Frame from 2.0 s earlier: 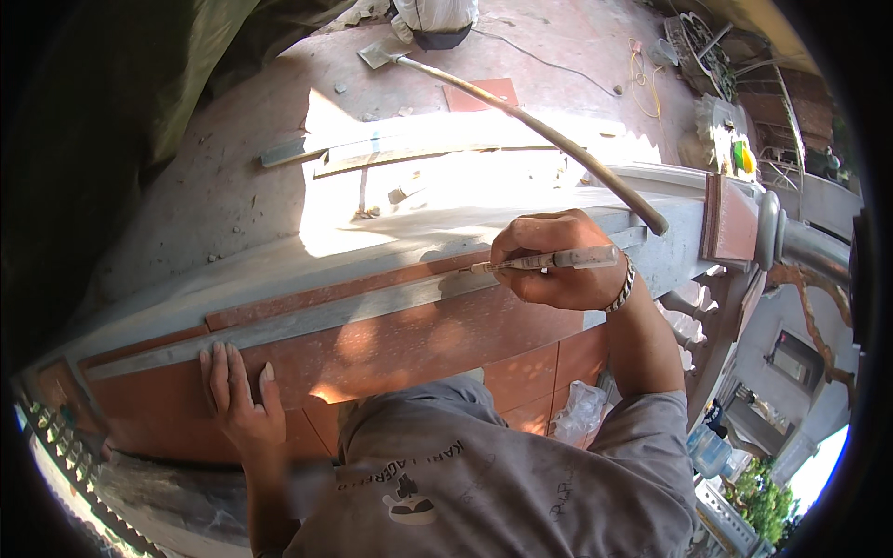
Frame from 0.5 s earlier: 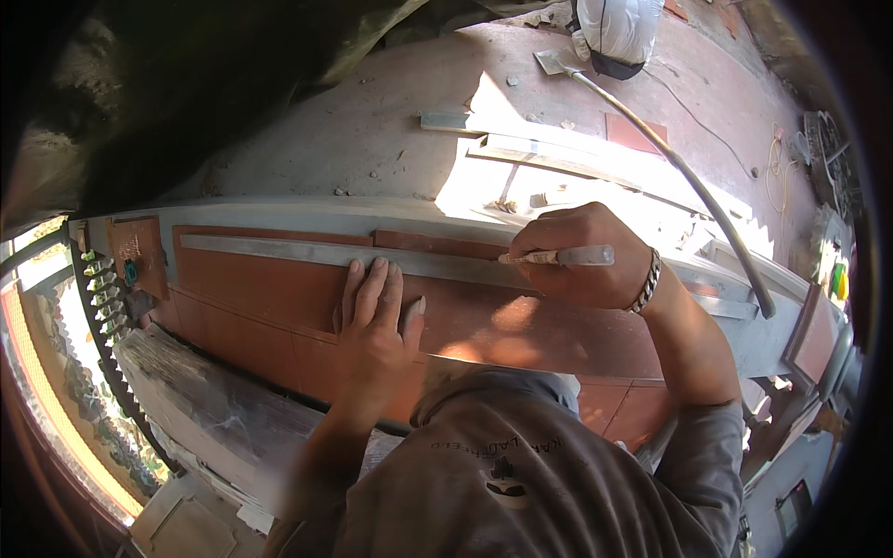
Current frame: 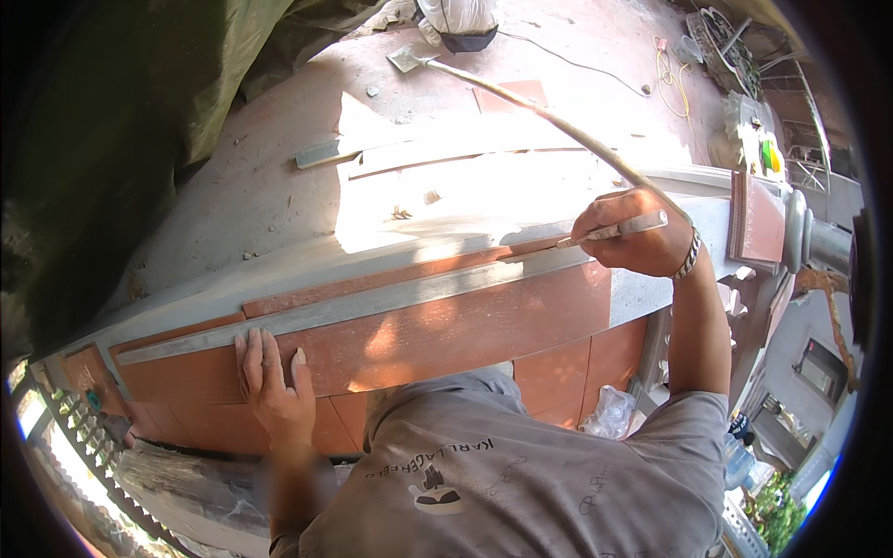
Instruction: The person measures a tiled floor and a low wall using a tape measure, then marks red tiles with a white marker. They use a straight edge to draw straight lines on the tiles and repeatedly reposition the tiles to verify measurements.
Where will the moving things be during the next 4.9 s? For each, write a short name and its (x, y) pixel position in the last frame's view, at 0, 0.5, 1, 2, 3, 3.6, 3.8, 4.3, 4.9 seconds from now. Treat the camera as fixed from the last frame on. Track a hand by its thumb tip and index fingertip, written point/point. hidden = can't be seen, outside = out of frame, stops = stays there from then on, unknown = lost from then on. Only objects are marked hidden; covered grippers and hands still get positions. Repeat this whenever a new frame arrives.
white marker pen: (617, 229) (663, 216) (701, 321) (312, 429) (110, 401) (83, 349) (81, 359) (195, 455) (260, 464)
long metal straight edge: (384, 299) (399, 290) (325, 293) (243, 477) (92, 436) (70, 372) (72, 379) stops
left hand: (294, 356)/(265, 334) (292, 355)/(265, 332) (272, 319)/(264, 304) (223, 488)/(212, 482) (213, 492)/(207, 489) (246, 478)/(246, 473) (232, 478)/(232, 472) (158, 423)/(159, 418) (171, 413)/(173, 407)
right hand: (595, 243)/(584, 238) (646, 226)/(642, 225) (666, 305)/(666, 298) (329, 440)/(299, 433) (116, 406)/(103, 399) (86, 358)/(78, 347) (82, 368)/(74, 354) (189, 450)/(187, 446) (252, 460)/(257, 456)

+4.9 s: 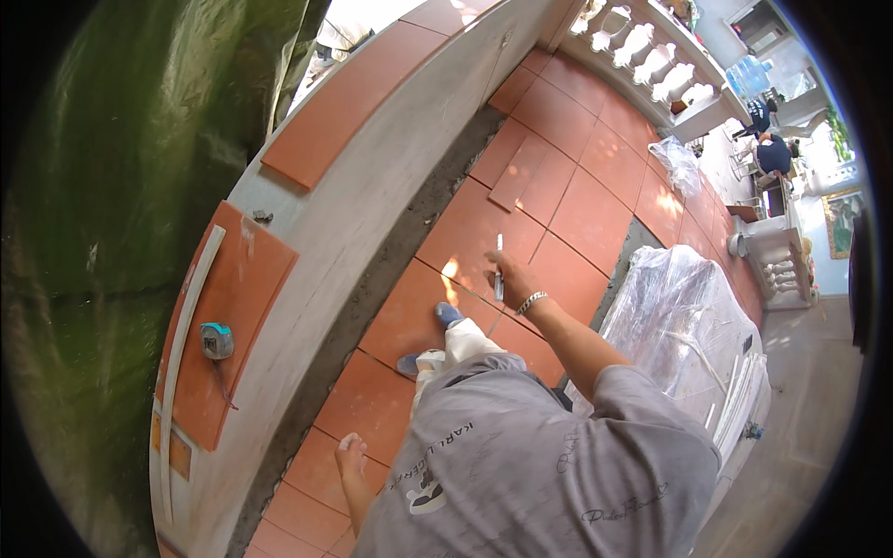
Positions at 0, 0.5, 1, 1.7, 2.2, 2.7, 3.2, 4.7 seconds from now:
white marker pen: (500, 266) (511, 173) (489, 144) (542, 213) (539, 218) (520, 232) (477, 281) (452, 312)
left hand: (357, 437)/(356, 433) (363, 441)/(363, 438) (372, 442)/(372, 440) (373, 443)/(371, 439) (371, 440)/(370, 437) (376, 442)/(374, 439) (381, 443)/(380, 441) (387, 446)/(388, 443)
right hand: (488, 274)/(488, 256) (493, 174)/(504, 150) (466, 154)/(468, 118) (530, 203)/(545, 194) (528, 210)/(540, 201) (507, 227)/(511, 219) (467, 289)/(462, 281) (446, 322)/(442, 313)

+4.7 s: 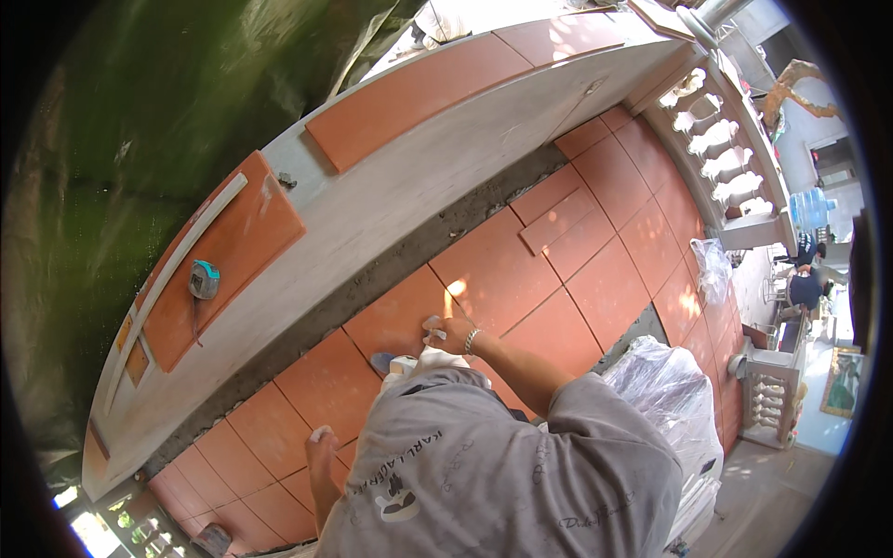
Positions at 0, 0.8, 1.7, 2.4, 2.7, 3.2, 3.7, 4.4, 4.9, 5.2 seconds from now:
white marker pen: (437, 333) (437, 331) (456, 311) (474, 301) (470, 274) (433, 287) (402, 281) (175, 244) (202, 206) (292, 202)
long metal straight edge: (154, 293) (154, 293) (154, 293) (154, 293) (154, 293) (154, 293) (154, 293) (158, 296) (163, 275) (168, 217)
left hand: (328, 431)/(331, 428) (326, 428)/(328, 424) (330, 428)/(332, 425) (346, 427)/(347, 427) (351, 422)/(350, 421) (353, 433)/(355, 432) (326, 443)/(329, 441) (282, 462)/(287, 459) (203, 412)/(205, 404) (182, 383)/(189, 376)
right hand: (427, 342)/(428, 331) (429, 340)/(428, 328) (448, 315)/(455, 310) (458, 307)/(467, 298) (461, 287)/(456, 282) (426, 298)/(427, 292) (388, 287)/(392, 283) (187, 269)/(178, 254) (207, 237)/(200, 217) (282, 225)/(282, 205)

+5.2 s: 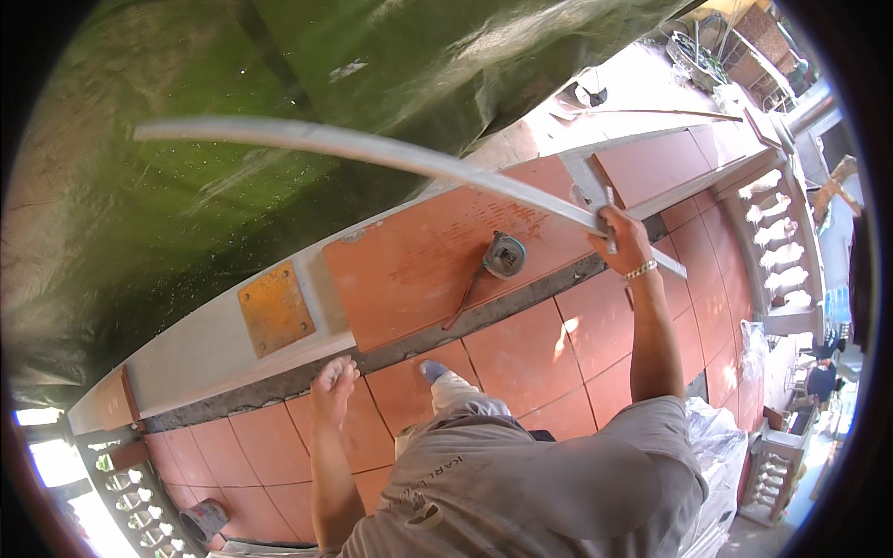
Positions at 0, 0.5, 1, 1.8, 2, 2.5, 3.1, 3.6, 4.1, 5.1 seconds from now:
white marker pen: (611, 220) (620, 225) (625, 220) (553, 271) (456, 302) (270, 351) (256, 348) (244, 346) (243, 341) (183, 376)
long metal straight edge: (453, 169) (476, 123) (436, 108) (281, 142) (211, 219) (172, 282) (213, 322) (219, 338) (223, 339) (168, 364)
large red rectangular tile: (460, 251) (463, 250) (461, 253) (352, 307) (284, 335) (198, 347) (198, 340) (200, 336) (199, 334) (180, 355)
teal tape measure: (504, 257) (504, 257) (512, 258) (380, 339) (282, 370) (178, 377) stops
left hand: (348, 367)/(347, 359) (355, 324)/(356, 332) (374, 308)/(373, 315) (267, 372)/(273, 366) (214, 393)/(223, 386) (148, 382)/(159, 380) (147, 374)/(140, 364) (150, 372)/(132, 359) (148, 373)/(130, 362) (106, 393)/(114, 370)
right hand: (590, 234)/(596, 218) (594, 234)/(611, 228) (599, 236)/(613, 228) (525, 276)/(536, 266) (428, 315)/(450, 298) (260, 361)/(271, 349) (238, 363)/(254, 352) (228, 364)/(241, 355) (229, 363)/(240, 349) (173, 396)/(184, 379)

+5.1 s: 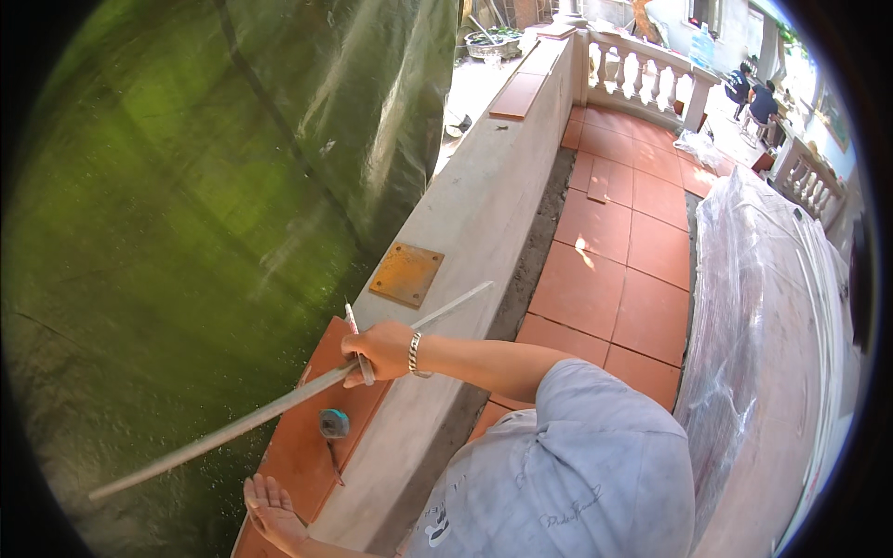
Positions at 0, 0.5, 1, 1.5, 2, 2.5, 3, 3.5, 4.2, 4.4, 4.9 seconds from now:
white marker pen: (359, 345) (415, 312) (486, 327) (493, 348) (487, 373) (496, 420) (536, 393) (595, 319) (602, 282) (606, 288) (632, 188)
long metal straight edge: (328, 379) (359, 391) (329, 356) (328, 370) (330, 351) stops
teal tape measure: (333, 423) (333, 423) (333, 423) (333, 423) (333, 423) (376, 425) (515, 414) (556, 401) (549, 464) (546, 473) (542, 484)
left hand: (245, 499)/(246, 481) (234, 510)/(238, 492) (260, 429)/(272, 420) (290, 414)/(301, 411) (333, 417)/(312, 420) (396, 433)/(367, 417) (520, 425)/(505, 399) (557, 393)/(551, 398) (550, 451)/(551, 458) (546, 461)/(550, 466) (538, 470)/(542, 476)
right hand: (353, 384)/(358, 358) (411, 354)/(407, 329) (467, 346)/(470, 329) (478, 369)/(480, 353) (475, 399)/(477, 384) (482, 440)/(484, 430) (516, 402)/(522, 408) (584, 328)/(594, 329) (589, 283)/(596, 290) (592, 290)/(598, 295) (621, 198)/(619, 188)

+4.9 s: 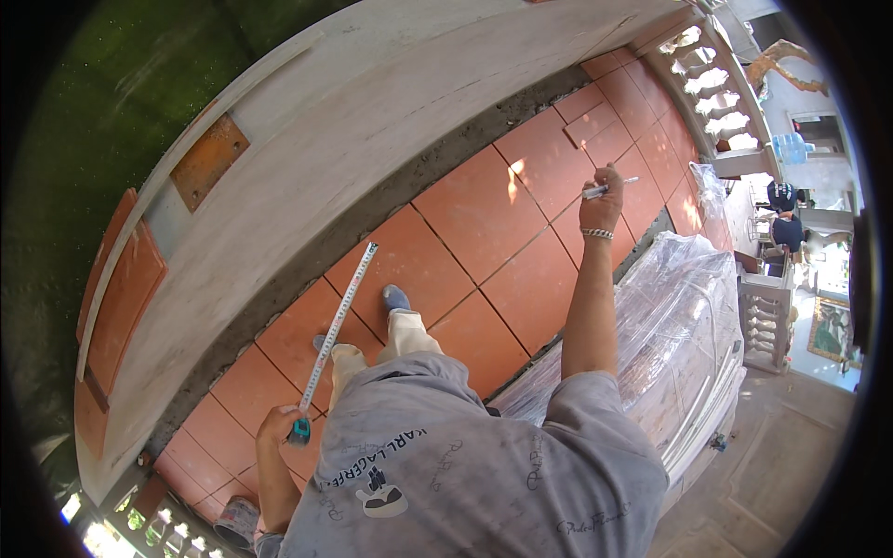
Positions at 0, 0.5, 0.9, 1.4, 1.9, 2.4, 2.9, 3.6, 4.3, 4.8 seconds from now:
white marker pen: (608, 187) (563, 197) (530, 212) (465, 253) (451, 288) (419, 334) (455, 330) (465, 336) (474, 339) (482, 341)
teal tape measure: (297, 431) (302, 429) (304, 429) (314, 438) (330, 441) (321, 413) (314, 385) stops
left hand: (302, 412)/(307, 417) (306, 409)/(311, 414) (307, 412)/(313, 417) (313, 417)/(316, 420) (320, 421)/(323, 420) (304, 401)/(311, 402) (301, 376)/(307, 376) stops
right hand: (585, 183)/(592, 173) (549, 199)/(550, 187) (514, 215)/(515, 205) (454, 262)/(451, 256) (446, 299)/(442, 295) (419, 342)/(414, 338) (456, 338)/(454, 333) (466, 342)/(462, 338) (475, 345)/(471, 340) (480, 345)/(479, 342)

